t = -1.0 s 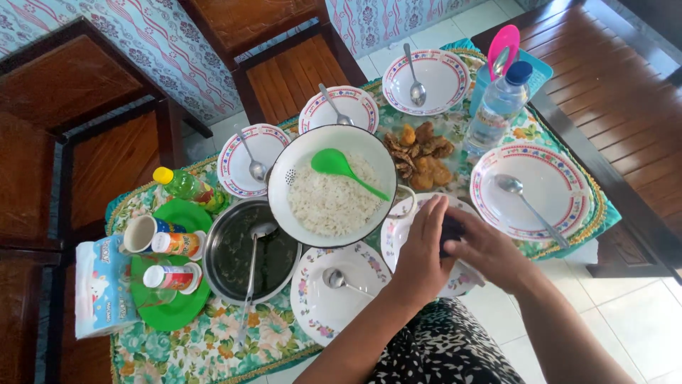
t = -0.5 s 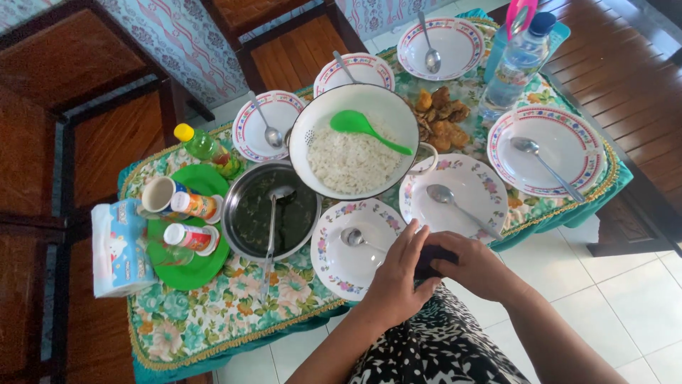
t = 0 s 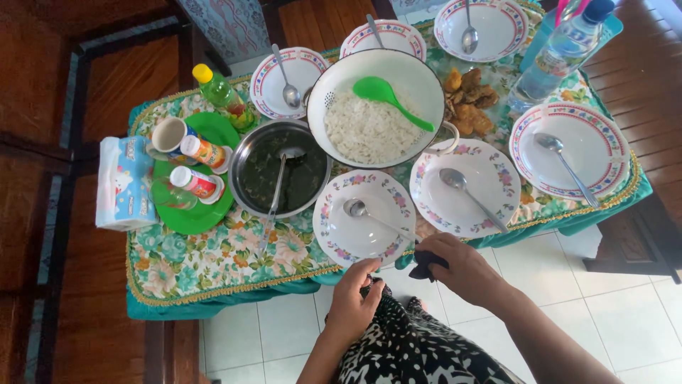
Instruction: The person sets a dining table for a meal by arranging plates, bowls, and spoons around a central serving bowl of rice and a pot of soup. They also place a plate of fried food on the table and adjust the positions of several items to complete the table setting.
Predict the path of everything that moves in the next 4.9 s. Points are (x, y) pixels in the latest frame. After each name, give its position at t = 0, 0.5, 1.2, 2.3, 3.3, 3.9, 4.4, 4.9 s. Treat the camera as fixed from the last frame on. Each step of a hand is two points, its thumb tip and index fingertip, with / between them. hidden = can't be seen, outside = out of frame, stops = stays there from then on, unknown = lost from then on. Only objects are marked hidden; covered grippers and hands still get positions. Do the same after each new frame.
small dark cloth: (426, 265) (431, 266) (477, 225) (620, 131) (582, 16) outside (644, 148) (489, 200)
metal spoon: (568, 9) (568, 9) (568, 9) (568, 9) hidden outside (603, 166) (475, 225)
left hand: (381, 281)/(381, 260) (379, 277)/(374, 259) (407, 262)/(412, 247) (539, 198)/(543, 182) (541, 169)/(536, 156) (550, 176)/(548, 161) (600, 188)/(584, 170) (477, 228)/(494, 228)
right hand: (439, 267)/(417, 249) (444, 268)/(427, 246) (488, 220)/(485, 215) (614, 107)/(623, 108) (586, 9)/outside outside (647, 130)/(640, 127) (478, 205)/(490, 174)

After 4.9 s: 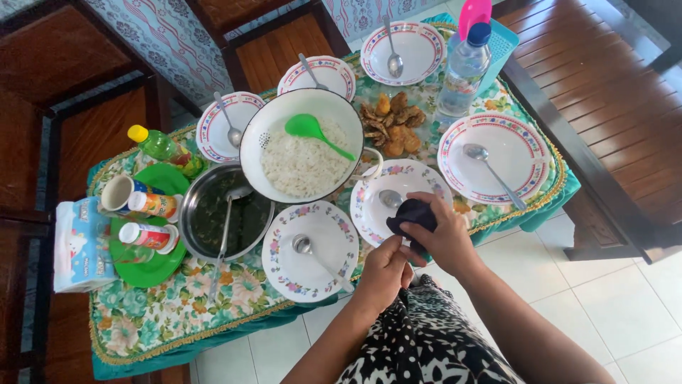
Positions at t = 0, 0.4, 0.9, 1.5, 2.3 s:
small dark cloth: (413, 219) (408, 229) (437, 210) (427, 216) (421, 218)
metal spoon: (406, 244) (398, 257) (416, 245) (416, 243) (406, 270)
left hand: (408, 247)/(423, 245) (397, 261)/(409, 249) (411, 250)/(420, 235) (415, 245)/(424, 233) (410, 241)/(425, 243)
right hand: (403, 225)/(411, 194) (399, 230)/(407, 201) (432, 206)/(435, 179) (417, 217)/(424, 184) (408, 220)/(414, 198)

